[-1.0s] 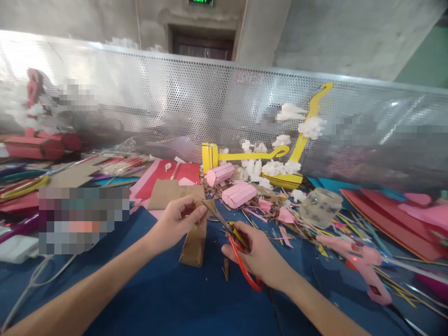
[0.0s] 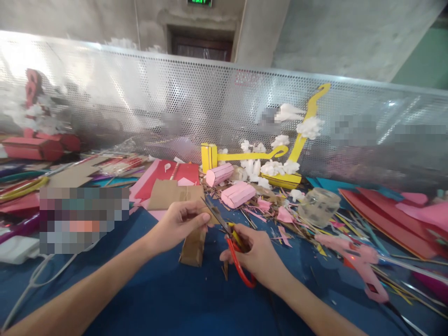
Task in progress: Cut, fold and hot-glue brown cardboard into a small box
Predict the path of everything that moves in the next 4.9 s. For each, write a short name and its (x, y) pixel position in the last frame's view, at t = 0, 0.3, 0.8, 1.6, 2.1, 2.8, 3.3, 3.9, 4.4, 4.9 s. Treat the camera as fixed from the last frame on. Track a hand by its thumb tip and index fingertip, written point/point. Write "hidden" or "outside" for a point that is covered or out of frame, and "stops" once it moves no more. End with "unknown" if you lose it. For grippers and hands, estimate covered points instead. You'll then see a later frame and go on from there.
red and yellow handled scissors: (231, 240) (243, 226) (245, 228) (243, 229) (249, 238) stops
small flat brown cardboard piece: (210, 216) (210, 210) (208, 208) (206, 207) (216, 219) (248, 211) (232, 229) (232, 232) stops
folded brown cardboard box: (194, 244) (194, 244) (194, 244) (194, 244) (194, 244) (200, 227) (216, 225) stops
left hand: (214, 217)/(210, 227) (209, 208)/(204, 223) (208, 208)/(205, 213) (204, 207)/(202, 205) (212, 223)/(218, 223) (205, 216)/(205, 202) (207, 225)/(223, 212) (220, 239)/(227, 219) (218, 237)/(226, 218) (217, 236)/(226, 220)
right hand: (216, 254)/(234, 246) (226, 230)/(236, 231) (231, 230)/(238, 223) (232, 228)/(240, 226) (231, 233)/(224, 219) (249, 210)/(247, 205) (239, 221)/(241, 231) (235, 224)/(238, 235) (235, 224)/(238, 240) (234, 224)/(241, 239)

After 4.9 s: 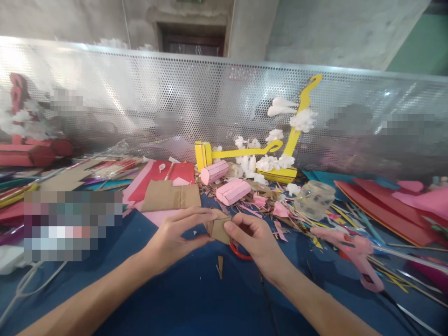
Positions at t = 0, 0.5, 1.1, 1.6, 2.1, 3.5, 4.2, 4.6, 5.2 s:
red and yellow handled scissors: (236, 241) (236, 241) (236, 241) (237, 230) (247, 220) (226, 230) stops
small flat brown cardboard piece: (221, 230) (221, 230) (223, 226) (196, 205) (184, 197) (191, 205) stops
folded brown cardboard box: (211, 226) (212, 225) (197, 232) (184, 238) stops
left hand: (209, 235)/(217, 218) (206, 236)/(208, 216) (196, 220)/(207, 218) (197, 205)/(196, 212) (187, 195)/(181, 209) (198, 209)/(197, 210) (198, 209)/(196, 211) (199, 210)/(197, 211) (201, 212)/(198, 212)
right hand: (224, 222)/(234, 237) (225, 222)/(233, 238) (226, 221)/(231, 232) (239, 230)/(242, 222) (236, 224)/(239, 212) (219, 240)/(228, 224) (220, 241)/(227, 225) (220, 241)/(227, 225) (219, 243)/(230, 236)

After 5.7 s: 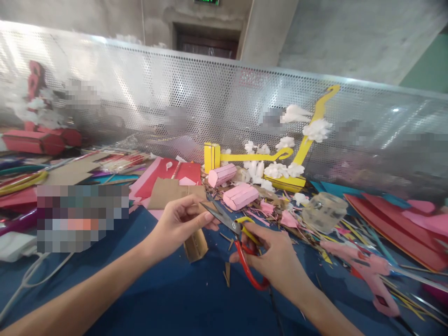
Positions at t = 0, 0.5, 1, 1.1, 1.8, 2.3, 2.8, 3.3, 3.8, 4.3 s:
red and yellow handled scissors: (241, 238) (239, 242) (240, 246) (241, 247) (243, 246) (246, 236) (242, 244) (248, 229) (251, 239) (251, 239)
small flat brown cardboard piece: (209, 210) (209, 208) (211, 214) (211, 214) (212, 213) (209, 211) (207, 208) (201, 196) (228, 230) (245, 220)
left hand: (217, 215)/(213, 216) (210, 204)/(208, 216) (213, 213)/(211, 223) (213, 212)/(211, 222) (213, 211)/(212, 218) (212, 207)/(209, 218) (210, 207)/(205, 219) (202, 199)/(203, 201) (223, 231)/(216, 229) (181, 242)/(211, 229)
right hand: (227, 255)/(245, 251) (222, 260)/(239, 250) (220, 258)/(233, 253) (220, 258)/(231, 252) (222, 262)/(232, 255) (236, 252)/(240, 247) (226, 244)/(230, 238) (241, 234)/(244, 229) (230, 236)/(227, 233) (246, 222)/(245, 224)

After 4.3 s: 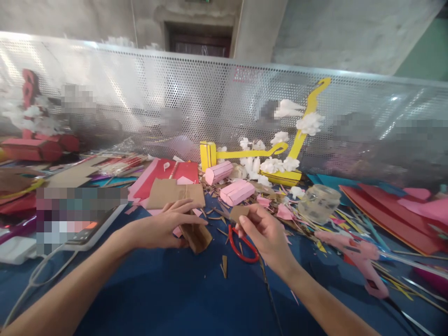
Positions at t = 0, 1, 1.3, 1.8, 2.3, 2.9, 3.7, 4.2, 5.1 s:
small flat brown cardboard piece: (239, 215) (218, 236) (222, 229) (226, 229) (227, 230) (234, 217) (203, 207) (201, 209) (207, 209)
folded brown cardboard box: (196, 234) (207, 233) (214, 224) (219, 224) (220, 225) (209, 228) (193, 232) stops
left hand: (179, 239)/(208, 225) (210, 237)/(224, 204) (213, 237)/(217, 218) (220, 238)/(218, 222) (219, 242)/(218, 220) (205, 218)/(212, 203) (204, 203)/(201, 202) (208, 210)/(206, 209) (212, 212)/(209, 216)
right hand: (240, 216)/(239, 218) (223, 230)/(234, 250) (226, 227)/(227, 232) (230, 224)/(239, 237) (231, 227)/(239, 238) (235, 220)/(238, 228) (246, 232)/(247, 220) (225, 240)/(238, 220) (226, 236)/(243, 231)

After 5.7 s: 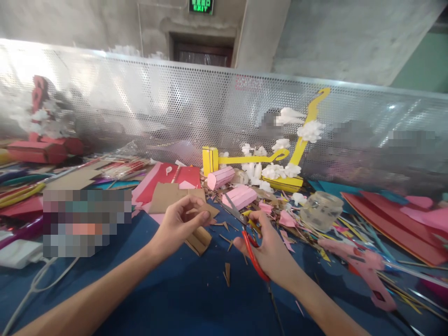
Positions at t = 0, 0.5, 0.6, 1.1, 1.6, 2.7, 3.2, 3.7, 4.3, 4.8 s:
small flat brown cardboard piece: (209, 212) (209, 212) (209, 213) (206, 215) (198, 203) (235, 223) (231, 231) (232, 238) (229, 234) (230, 234)
folded brown cardboard box: (198, 239) (198, 239) (198, 239) (198, 239) (198, 239) (204, 237) (221, 234) stops
left hand: (212, 213)/(203, 210) (211, 216)/(204, 212) (211, 217)/(204, 213) (212, 220)/(206, 216) (201, 203)/(196, 197) (201, 256)/(219, 228) (221, 251)/(228, 226) (222, 249)/(227, 226) (221, 244)/(223, 222) (222, 245)/(224, 223)
right hand: (234, 235)/(246, 222) (232, 241)/(244, 225) (233, 241)/(245, 224) (233, 245)/(245, 228) (245, 230)/(249, 227) (238, 223)/(236, 228) (242, 226)/(239, 224) (240, 232)/(234, 234) (229, 249)/(230, 227) (230, 247)/(230, 228)

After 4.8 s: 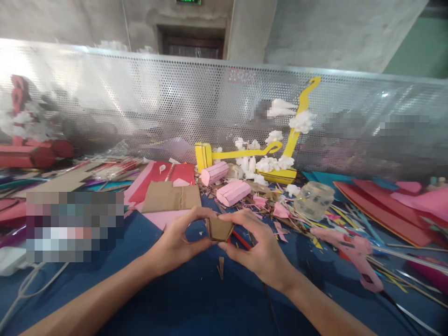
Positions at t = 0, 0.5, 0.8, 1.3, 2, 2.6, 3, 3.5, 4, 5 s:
red and yellow handled scissors: (237, 236) (237, 236) (237, 236) (238, 233) (250, 213) (232, 227) stops
small flat brown cardboard piece: (221, 229) (220, 227) (228, 224) (202, 211) (191, 204) (195, 212) stops
folded brown cardboard box: (214, 228) (213, 227) (216, 232) (221, 252) stops
left hand: (213, 240)/(215, 219) (212, 238)/(214, 217) (214, 247)/(218, 216) (206, 211)/(203, 218) (197, 204)/(191, 201) (202, 211)/(199, 214) (205, 218)/(204, 217) (206, 217)/(202, 218) (204, 219)/(205, 218) (205, 218)/(208, 222)
right hand: (221, 242)/(220, 223) (230, 227)/(223, 222) (234, 216)/(234, 223) (245, 228)/(246, 227) (255, 225)/(240, 220) (231, 234)/(232, 218) (233, 232)/(232, 217) (232, 233)/(233, 217) (233, 234)/(235, 226) (232, 240)/(235, 230)

